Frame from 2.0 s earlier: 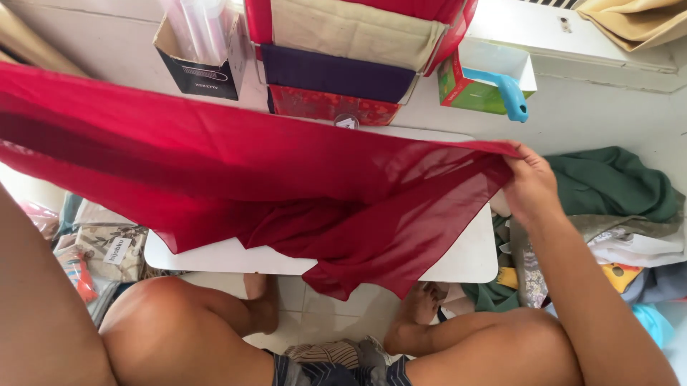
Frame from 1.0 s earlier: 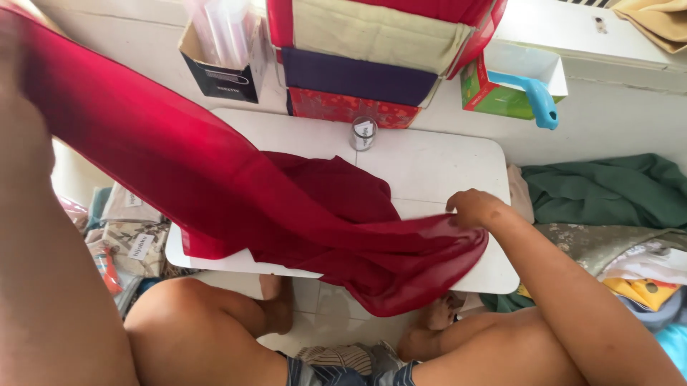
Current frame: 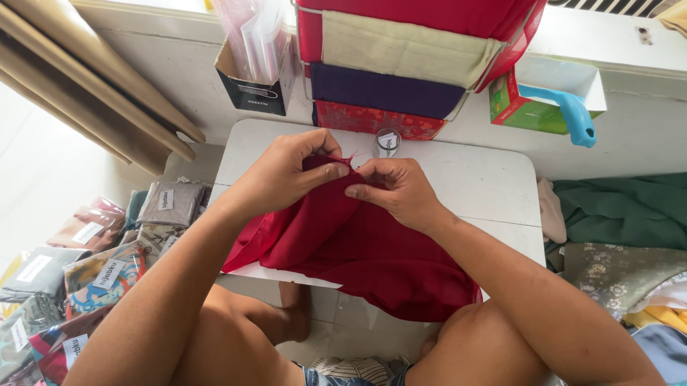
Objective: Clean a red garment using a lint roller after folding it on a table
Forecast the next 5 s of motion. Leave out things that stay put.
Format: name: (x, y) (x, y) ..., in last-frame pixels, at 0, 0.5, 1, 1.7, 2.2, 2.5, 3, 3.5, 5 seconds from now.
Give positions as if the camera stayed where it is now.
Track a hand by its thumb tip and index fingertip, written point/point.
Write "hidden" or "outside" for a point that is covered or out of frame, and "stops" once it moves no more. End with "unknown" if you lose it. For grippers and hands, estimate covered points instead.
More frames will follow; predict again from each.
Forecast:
dark red sheer garment: (343, 238) (346, 241) (324, 233) (288, 204) (303, 205) (348, 243) (357, 248) (355, 247) (309, 208)
left hand: (343, 167)/(339, 161) (345, 174)/(341, 155) (296, 100)/(293, 97) (39, 99)/(44, 118) (45, 28)/(88, 58) (328, 137)/(324, 129) (339, 157)/(346, 153) (339, 159)/(348, 154) (148, 35)/(130, 60)
right hand: (350, 192)/(350, 184) (353, 194)/(357, 176) (339, 208)/(326, 206) (392, 226)/(393, 225) (411, 222)/(417, 210) (391, 228)/(384, 200) (375, 197)/(372, 202) (373, 189)/(359, 187) (379, 220)/(379, 216)

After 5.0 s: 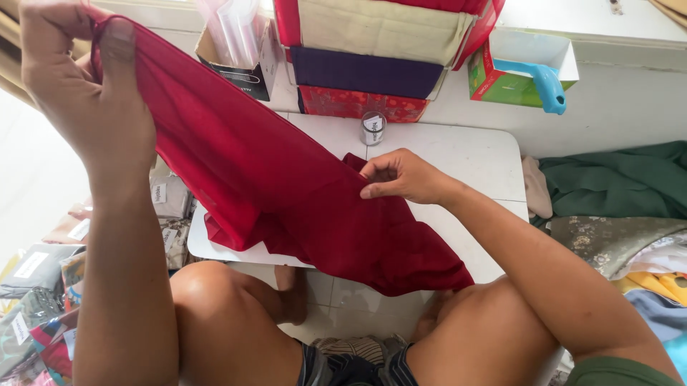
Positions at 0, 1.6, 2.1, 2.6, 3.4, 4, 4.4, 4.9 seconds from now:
dark red sheer garment: (290, 182) (276, 185) (277, 203) (268, 170) (355, 237) (350, 233) (341, 231) (313, 198)
left hand: (118, 11)/(102, 36) (56, 9)/(49, 23) (111, 23)/(81, 76) (21, 35)/(27, 93) (393, 217)/(382, 120) (368, 159)/(369, 141) (349, 148)/(353, 129) (247, 94)/(247, 78)
right hand: (362, 195)/(361, 192) (370, 171)/(369, 168) (332, 273)/(353, 235) (405, 170)/(403, 166) (399, 174)/(390, 166) (392, 176)/(387, 176) (389, 167)/(413, 170) (411, 159)/(394, 159)

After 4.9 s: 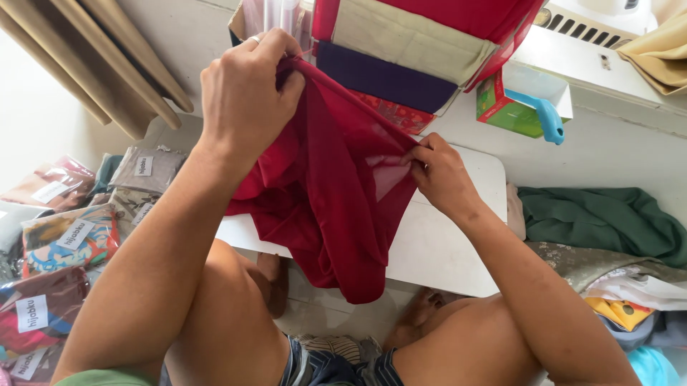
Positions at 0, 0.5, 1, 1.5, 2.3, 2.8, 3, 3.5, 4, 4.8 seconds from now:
dark red sheer garment: (327, 188) (324, 181) (339, 167) (334, 227) (326, 220) (323, 220) (326, 219) (330, 216) stops
left hand: (290, 74)/(293, 59) (262, 55)/(266, 33) (223, 34)/(211, 38) (361, 147)/(358, 135) (352, 164)/(352, 151) (355, 156)/(353, 149) (365, 152)/(363, 146) (364, 143)/(348, 141) (356, 148)/(356, 146) (367, 147)/(358, 154)
right hand: (419, 166)/(403, 164) (400, 191)/(415, 189) (480, 161)/(499, 162) (375, 208)/(390, 159) (343, 194)/(360, 167) (354, 177)/(360, 165) (342, 191)/(359, 160) (350, 186)/(358, 180) (372, 191)/(368, 179) (370, 190)/(371, 176)

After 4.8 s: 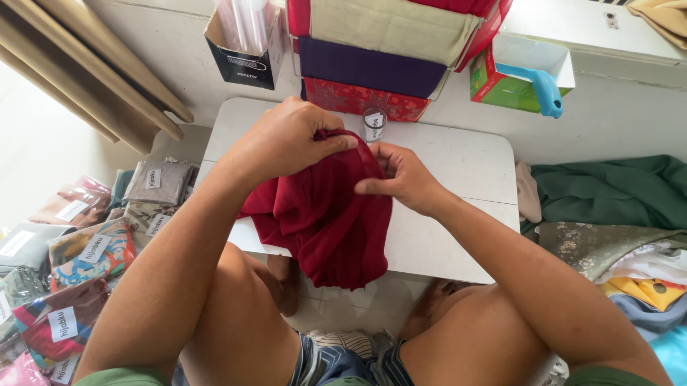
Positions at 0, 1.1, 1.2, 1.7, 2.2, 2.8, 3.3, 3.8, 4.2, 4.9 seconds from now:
dark red sheer garment: (322, 214) (312, 205) (310, 200) (292, 172) (275, 134) (276, 183) (297, 187) (303, 186) (294, 181) (320, 191)
left hand: (345, 141)/(338, 148) (329, 113)/(321, 114) (315, 97)/(297, 104) (202, 10)/(191, 45) (94, 40)/(90, 37) (196, 143)/(184, 147) (219, 158)/(215, 163) (245, 142)/(233, 154) (250, 94)/(238, 81) (389, 130)/(388, 135)
right hand: (357, 184)/(358, 169) (347, 187)/(351, 181) (363, 183)/(367, 183) (403, 186)/(395, 191) (475, 155)/(457, 152) (453, 223)/(443, 229) (417, 180)/(413, 179) (408, 176)/(405, 180) (407, 145)/(415, 141) (416, 148)/(416, 135)

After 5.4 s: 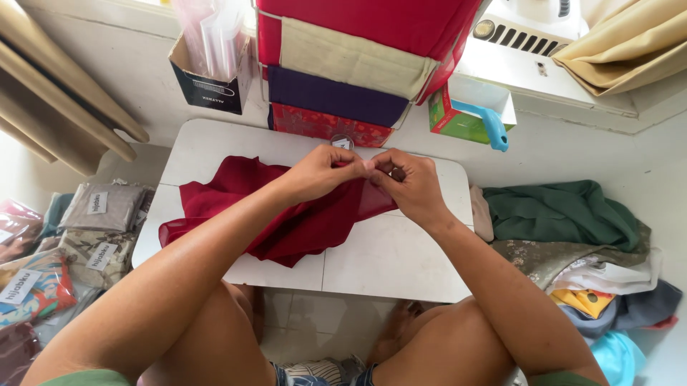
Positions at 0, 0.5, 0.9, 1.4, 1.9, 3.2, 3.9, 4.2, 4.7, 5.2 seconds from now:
dark red sheer garment: (301, 223) (297, 219) (299, 217) (290, 214) (315, 222) (316, 240) (327, 245) (333, 255) (324, 252) (319, 258)
left hand: (370, 165)/(373, 174) (354, 154)/(361, 152) (350, 156)/(361, 153) (326, 156)/(332, 131) (80, 50)/(95, 94) (251, 140)/(257, 140) (279, 149)/(273, 143) (331, 197)/(326, 179) (332, 197)/(332, 187) (327, 212)/(327, 186)
right hand: (366, 170)/(368, 169) (372, 170)/(370, 164) (376, 165)/(380, 131) (386, 160)/(388, 151) (665, 179)/(661, 171) (443, 185)/(439, 182) (456, 161)/(459, 159) (366, 204)/(368, 202) (340, 199)/(340, 203) (383, 168)/(327, 205)

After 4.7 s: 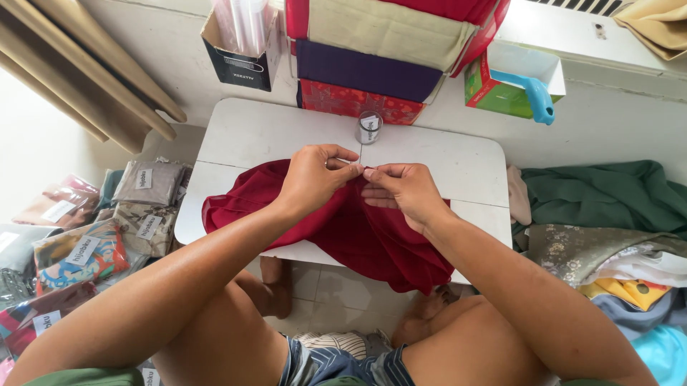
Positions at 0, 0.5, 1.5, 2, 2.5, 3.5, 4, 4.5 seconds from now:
dark red sheer garment: (349, 225) (343, 232) (307, 208) (252, 165) (295, 152) (288, 191) (301, 187) (295, 179)
left hand: (357, 170)/(357, 161) (352, 187)/(352, 160) (246, 141)/(222, 70) outside outside/(70, 10) (106, 54)/(65, 35) (88, 64)/(65, 50) unknown
right hand: (365, 173)/(365, 177) (410, 140)/(352, 180) (336, 231)/(357, 230) (396, 201)/(423, 163) (491, 197)/(506, 181) (484, 250)/(494, 256) (491, 237)/(501, 234) (512, 202)/(517, 208)

